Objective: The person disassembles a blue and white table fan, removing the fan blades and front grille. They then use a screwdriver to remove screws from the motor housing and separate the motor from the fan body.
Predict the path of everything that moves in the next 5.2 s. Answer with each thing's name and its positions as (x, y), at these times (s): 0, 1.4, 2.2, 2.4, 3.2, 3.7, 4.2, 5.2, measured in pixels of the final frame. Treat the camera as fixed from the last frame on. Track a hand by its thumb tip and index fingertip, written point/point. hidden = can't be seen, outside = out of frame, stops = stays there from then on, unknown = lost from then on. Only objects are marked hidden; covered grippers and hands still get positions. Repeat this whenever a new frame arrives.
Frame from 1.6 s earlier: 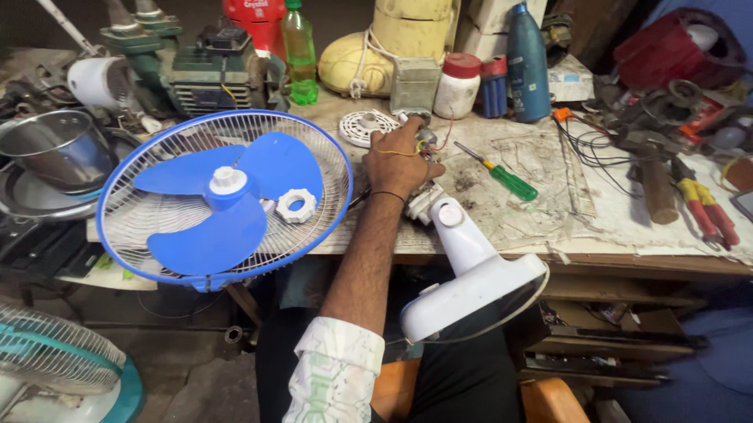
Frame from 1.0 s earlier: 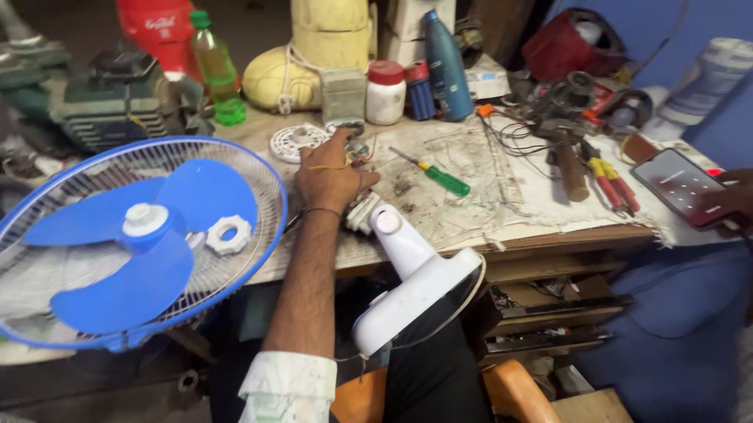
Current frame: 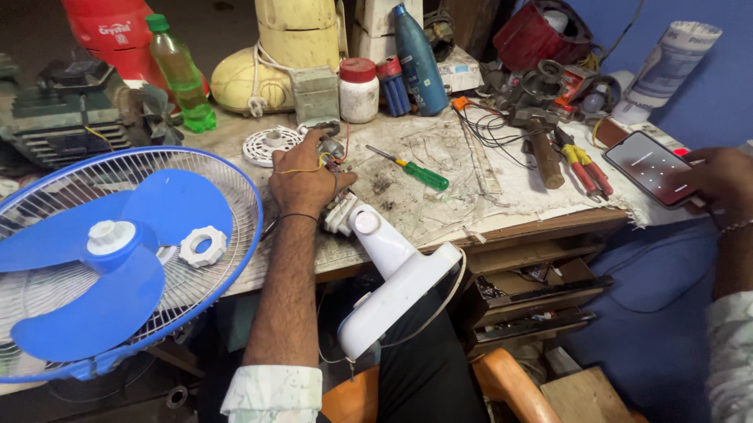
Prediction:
left hand: (352, 182)/(325, 137) (356, 179)/(331, 134) (353, 179)/(329, 137) (353, 181)/(328, 137) (356, 179)/(331, 135) (354, 173)/(331, 134) (353, 171)/(330, 135) (333, 152)/(328, 133)
right hand: (653, 176)/(669, 158) (651, 152)/(658, 164) (651, 150)/(667, 155) (642, 141)/(661, 147) (615, 123)/(632, 122) (408, 181)/(415, 167) (413, 177)/(415, 159) (359, 189)/(357, 180)

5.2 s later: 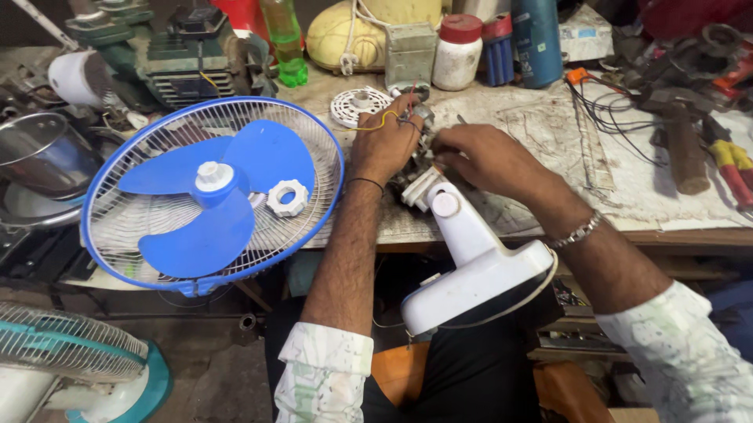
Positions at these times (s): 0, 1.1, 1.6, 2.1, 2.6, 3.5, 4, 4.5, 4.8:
white fan body with motor and cord: (455, 220) (460, 231) (539, 220) (514, 133) (490, 141) (482, 152) stops
green-handled screwdriver: hidden (501, 175) (501, 175) (501, 175) (501, 175) (509, 180) (659, 196) (473, 297) hidden
left hand: (417, 119)/(414, 99) (443, 138)/(395, 124) (488, 86)/outside (430, 201)/(389, 69) (340, 157)/(387, 111) (399, 156)/(373, 132) (444, 179)/(424, 131) stops
right hand: (438, 163)/(438, 152) (453, 230)/(457, 201) (511, 271)/(532, 182) (519, 175)/(526, 116) (503, 173)/(496, 127) (491, 189)/(513, 193) (657, 209)/(674, 189) (486, 299)/(489, 299) (515, 259)/(514, 247)

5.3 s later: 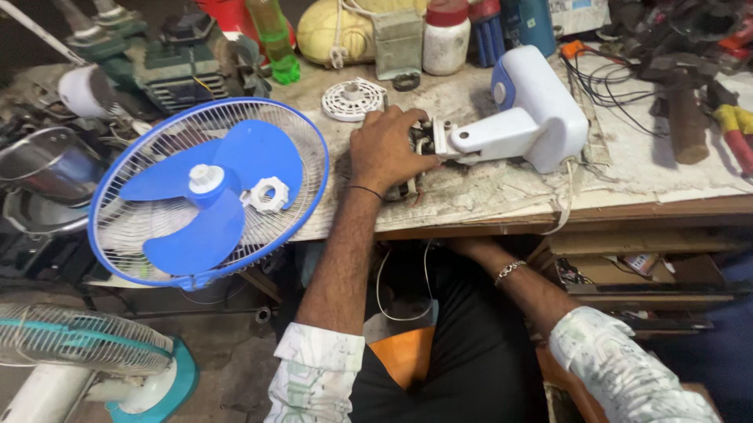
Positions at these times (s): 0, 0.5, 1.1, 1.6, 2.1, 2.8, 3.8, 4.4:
green-handled screwdriver: hidden hidden (558, 112) (479, 34) (462, 31) (457, 31) (448, 35) (455, 31)
left hand: (436, 167)/(423, 119) (434, 167)/(423, 118) (442, 175)/(438, 132) (441, 177)/(448, 127) (441, 177)/(446, 126) (422, 128)/(418, 103) (426, 170)/(425, 127) (422, 161)/(420, 122)
right hand: (424, 217)/(429, 190) (470, 183)/(473, 162) (538, 145)/(581, 91) (477, 47)/outside (446, 57)/outside (445, 45)/outside (440, 43)/outside (442, 41)/outside

